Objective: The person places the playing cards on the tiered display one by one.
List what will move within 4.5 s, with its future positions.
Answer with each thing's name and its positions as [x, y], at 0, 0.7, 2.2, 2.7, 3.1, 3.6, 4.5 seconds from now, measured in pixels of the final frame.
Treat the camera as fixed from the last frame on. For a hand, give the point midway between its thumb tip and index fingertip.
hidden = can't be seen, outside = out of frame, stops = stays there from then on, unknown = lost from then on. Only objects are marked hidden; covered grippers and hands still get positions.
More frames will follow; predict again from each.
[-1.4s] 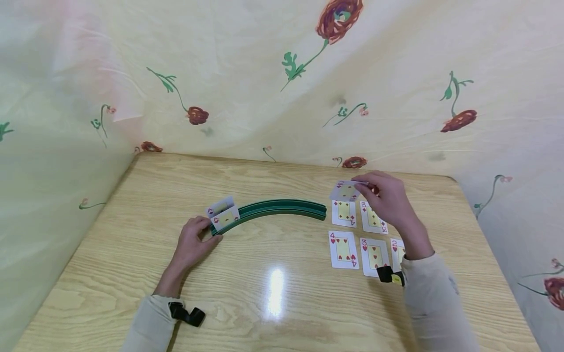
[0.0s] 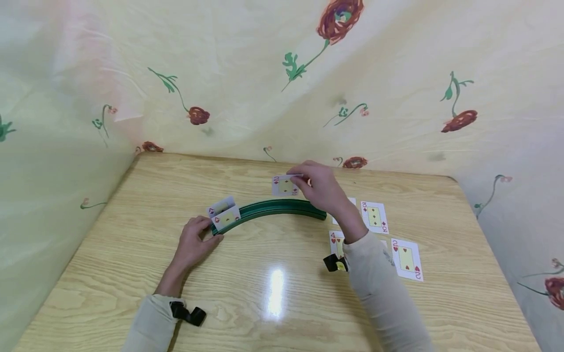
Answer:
two of diamonds card: [286, 186] [260, 194] [253, 197] stops
right hand: [298, 178] [271, 187] [269, 188] [294, 187] [326, 188] [365, 199] [410, 231]

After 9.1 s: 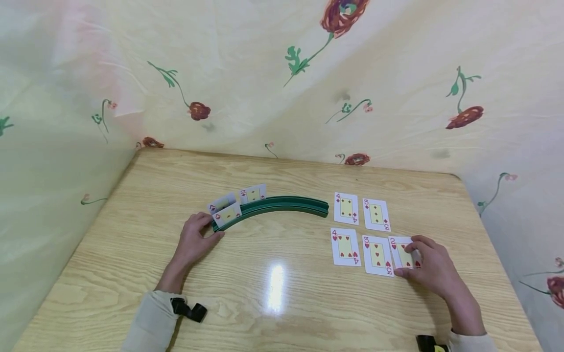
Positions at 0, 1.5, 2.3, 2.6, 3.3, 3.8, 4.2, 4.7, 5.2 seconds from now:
two of hearts card: [405, 255] [408, 253] [416, 258] [423, 257] [428, 241] [413, 221] [395, 207] [371, 196] [345, 188]
right hand: [410, 264] [413, 252] [426, 254] [441, 249] [450, 237] [437, 217] [420, 203] [395, 190] [366, 180]

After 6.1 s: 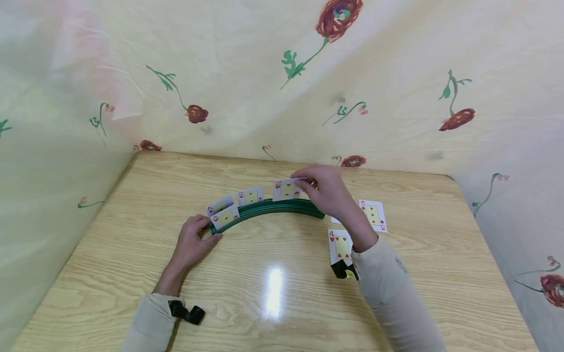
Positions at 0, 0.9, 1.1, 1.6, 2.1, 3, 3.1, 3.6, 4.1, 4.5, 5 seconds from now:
two of hearts card: [289, 190] [260, 202] [257, 204] stops
right hand: [302, 181] [274, 194] [270, 195] [267, 200] [268, 200] [311, 187] [318, 187] [349, 190] [371, 198] [379, 207] [376, 217]

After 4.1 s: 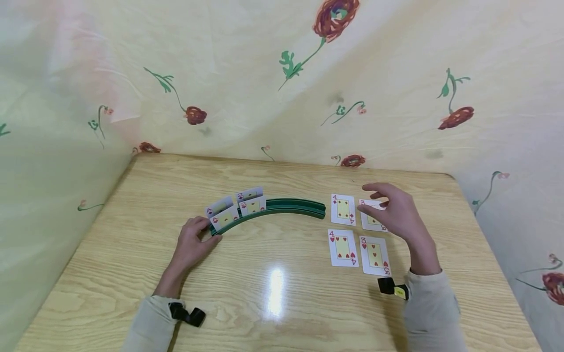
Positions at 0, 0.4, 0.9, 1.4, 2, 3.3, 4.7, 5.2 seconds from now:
three of diamonds card: [372, 216] [372, 216] [372, 216] [372, 216] [371, 214] [374, 214] [360, 195] [336, 184]
right hand: [370, 197] [378, 206] [376, 216] [375, 219] [375, 219] [383, 213] [377, 189] [352, 177]

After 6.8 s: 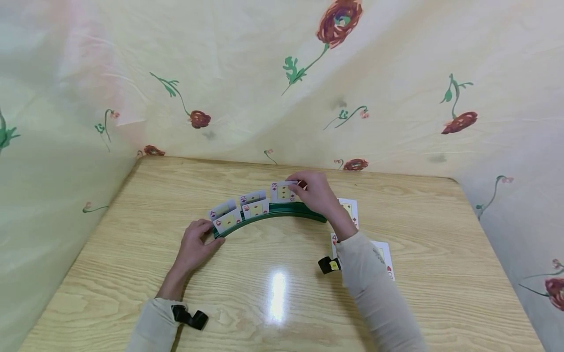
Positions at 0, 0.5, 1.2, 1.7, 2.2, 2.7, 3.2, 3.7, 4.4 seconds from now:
right hand: [297, 185] [294, 188] [311, 187] [346, 201] [373, 222] [381, 237] [386, 248] [386, 260] [380, 267]

